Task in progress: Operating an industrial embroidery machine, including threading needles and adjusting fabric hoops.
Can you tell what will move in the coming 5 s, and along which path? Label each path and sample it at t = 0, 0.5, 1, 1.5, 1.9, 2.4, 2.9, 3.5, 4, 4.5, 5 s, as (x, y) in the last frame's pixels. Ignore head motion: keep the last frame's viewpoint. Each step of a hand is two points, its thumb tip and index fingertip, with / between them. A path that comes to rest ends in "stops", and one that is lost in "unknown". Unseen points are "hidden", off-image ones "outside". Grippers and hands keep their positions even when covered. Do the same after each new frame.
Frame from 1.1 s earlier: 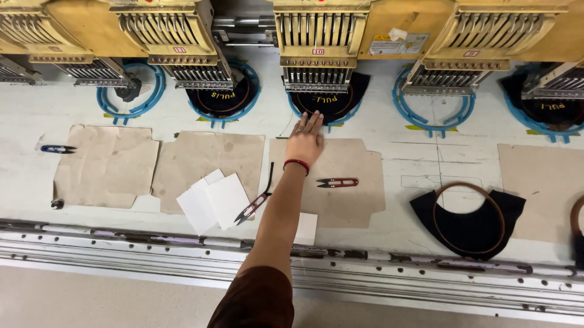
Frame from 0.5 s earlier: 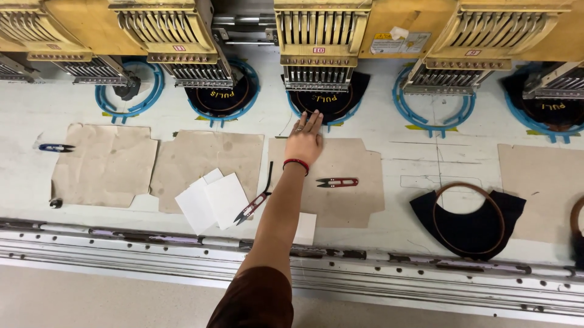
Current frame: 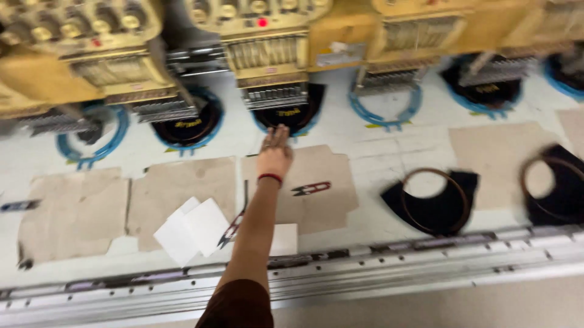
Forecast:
left hand: (284, 146)/(286, 126) (313, 157)/(314, 142) outside outside outside outside outside outside outside outside outside
right hand: (387, 294)/(375, 275) outside outside outside outside unknown

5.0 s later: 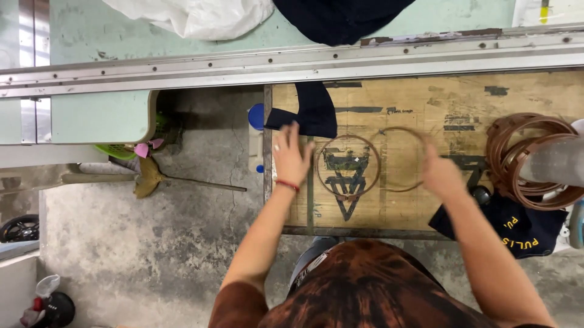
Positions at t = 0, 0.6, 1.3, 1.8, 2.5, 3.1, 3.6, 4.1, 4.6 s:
thin brown inner hoop ring: (401, 159) (422, 162) (422, 162) (422, 162) (422, 162) (422, 162) (422, 162) (427, 137) (350, 167)
plain curved navy fabric piece: (310, 115) (356, 215) (348, 183) stops
left hand: (313, 144)/(296, 123) (340, 215)/(358, 210) (336, 172)/(331, 162) (348, 194)/(349, 175) (341, 180)/(347, 177) (344, 186)/(342, 175) (344, 191)/(343, 175) (320, 177)/(319, 161) (319, 178)/(318, 161)
right hand: (424, 166)/(424, 141) (367, 218)/(359, 165) (367, 166)/(370, 143) (364, 163)/(365, 140) (355, 212)/(346, 188) (355, 203)/(350, 193) (372, 201)/(353, 189) (410, 175)/(410, 169) (372, 178)/(371, 167)

